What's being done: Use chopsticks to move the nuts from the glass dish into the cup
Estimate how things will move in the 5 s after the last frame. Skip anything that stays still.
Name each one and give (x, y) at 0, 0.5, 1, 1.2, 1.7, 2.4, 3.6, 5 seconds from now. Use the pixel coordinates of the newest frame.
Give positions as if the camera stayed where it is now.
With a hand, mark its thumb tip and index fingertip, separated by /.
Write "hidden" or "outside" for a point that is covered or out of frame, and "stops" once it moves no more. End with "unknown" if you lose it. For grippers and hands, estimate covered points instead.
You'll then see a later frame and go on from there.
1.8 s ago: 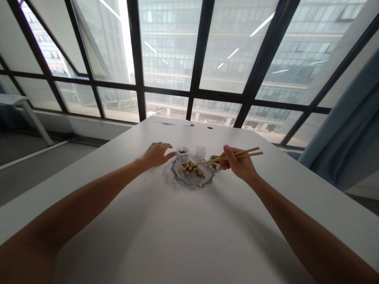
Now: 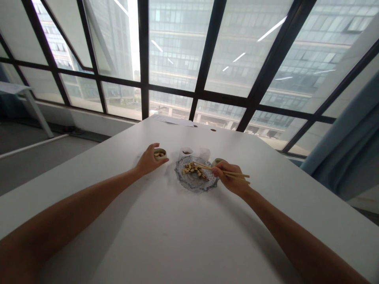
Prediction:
pair of wooden chopsticks: (221, 171) (226, 165) (228, 162) (232, 161) (192, 150) (212, 176) (222, 171) (230, 168)
right hand: (212, 167)/(215, 174) (222, 157)/(220, 165) (229, 152)/(227, 162) (233, 149)/(227, 159) (188, 139)/(187, 150) (203, 172)/(205, 177) (212, 164)/(214, 173) (219, 159)/(222, 172)

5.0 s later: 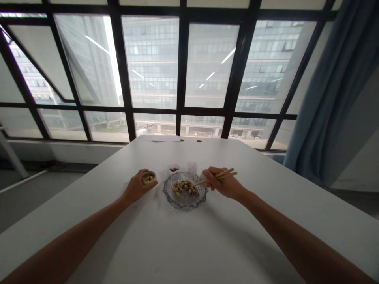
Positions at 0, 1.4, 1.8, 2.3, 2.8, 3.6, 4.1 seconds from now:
pair of wooden chopsticks: (215, 178) (213, 175) (213, 169) (221, 165) (220, 172) (210, 172) (219, 174)
small dark nut: hidden hidden (180, 177) (188, 168) (190, 165) hidden hidden
left hand: (156, 181)/(150, 172) (156, 181)/(149, 171) (157, 183)/(151, 171) (169, 168)/(164, 159) (177, 170)/(177, 156) (177, 169)/(174, 158) (157, 177)/(153, 170)
right hand: (203, 172)/(209, 183) (204, 167)/(210, 176) (211, 157)/(212, 167) (218, 154)/(218, 164) (213, 164)/(216, 172) (199, 162)/(202, 175) (207, 164)/(216, 177)

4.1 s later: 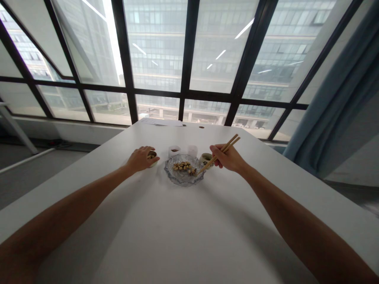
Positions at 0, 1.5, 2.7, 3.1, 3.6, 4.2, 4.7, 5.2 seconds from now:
pair of wooden chopsticks: (217, 156) (212, 152) (207, 158) (207, 159) (215, 155) (228, 148) (233, 147) (228, 152)
small tan nut: hidden hidden hidden hidden (184, 159) (194, 148) (202, 145) (200, 144)
left hand: (158, 158)/(155, 152) (157, 159)/(151, 150) (157, 159)/(152, 150) (157, 159)/(152, 150) (158, 160)/(152, 149) (159, 155)/(153, 145) (195, 153)/(194, 140) (194, 154)/(198, 140)
right hand: (207, 146)/(214, 159) (208, 142)/(208, 152) (200, 153)/(203, 162) (198, 154)/(201, 163) (216, 145)/(212, 155) (230, 136)/(223, 147) (238, 135)/(229, 146) (228, 144)/(221, 151)

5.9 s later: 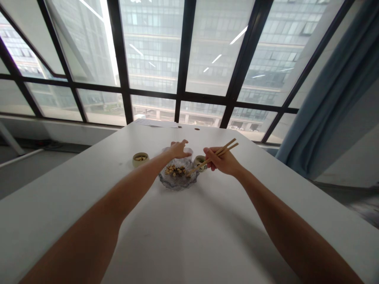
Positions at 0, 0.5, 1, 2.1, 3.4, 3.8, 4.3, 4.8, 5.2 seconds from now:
pair of wooden chopsticks: (214, 157) (210, 160) (213, 153) (202, 166) (202, 172) (206, 169) (209, 160) (232, 148) (237, 151)
small dark nut: hidden hidden hidden hidden hidden hidden (177, 162) (196, 149) hidden
left hand: (190, 155)/(188, 143) (152, 155)/(148, 147) (148, 164)/(142, 152) (147, 164)/(141, 152) (148, 164)/(141, 152) (147, 164)/(141, 152) (148, 165)/(141, 152) (165, 153)/(158, 142) (207, 168)/(205, 151)
right hand: (204, 148)/(206, 161) (201, 151)/(206, 162) (215, 138)/(212, 152) (198, 154)/(196, 167) (193, 167)/(198, 178) (198, 161)/(199, 172) (213, 147)/(208, 158) (236, 136)/(228, 147) (243, 138)/(235, 149)

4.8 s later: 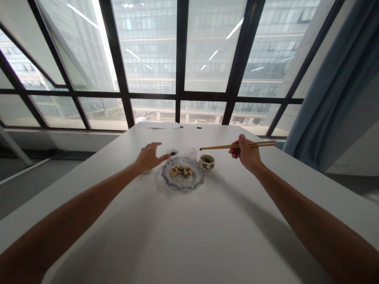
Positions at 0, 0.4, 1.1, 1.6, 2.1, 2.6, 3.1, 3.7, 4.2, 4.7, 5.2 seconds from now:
pair of wooden chopsticks: (237, 146) (243, 148) (246, 146) (213, 165) (211, 167) (216, 160) (248, 141) (217, 163) (214, 166) (214, 169) (212, 171)
left hand: (169, 155)/(161, 145) (213, 168)/(209, 151) (209, 166)/(207, 151) (152, 155)/(152, 152) (149, 158)/(148, 155) stops
right hand: (241, 133)/(234, 145) (249, 134)/(240, 146) (252, 131)/(238, 146) (200, 161)/(204, 170) (203, 162)/(205, 171) (216, 148)/(213, 159) (243, 128)/(238, 141) (208, 154)/(213, 166) (206, 156)/(207, 170) (212, 159)/(208, 169) (207, 162)/(204, 171)

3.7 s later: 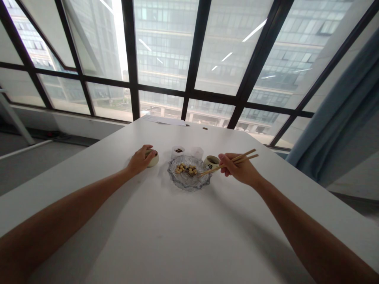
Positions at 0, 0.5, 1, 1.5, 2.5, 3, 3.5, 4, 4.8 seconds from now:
pair of wooden chopsticks: (226, 165) (223, 168) (221, 171) (218, 172) (223, 171) (221, 186) (224, 178) (203, 149) (218, 167)
right hand: (219, 155)/(220, 168) (217, 157)/(214, 171) (221, 161)/(214, 170) (214, 163)/(210, 172) (231, 159)/(221, 169) (221, 180)/(210, 181) (227, 170)/(214, 175) (201, 140)/(198, 149) (215, 157)/(210, 167)

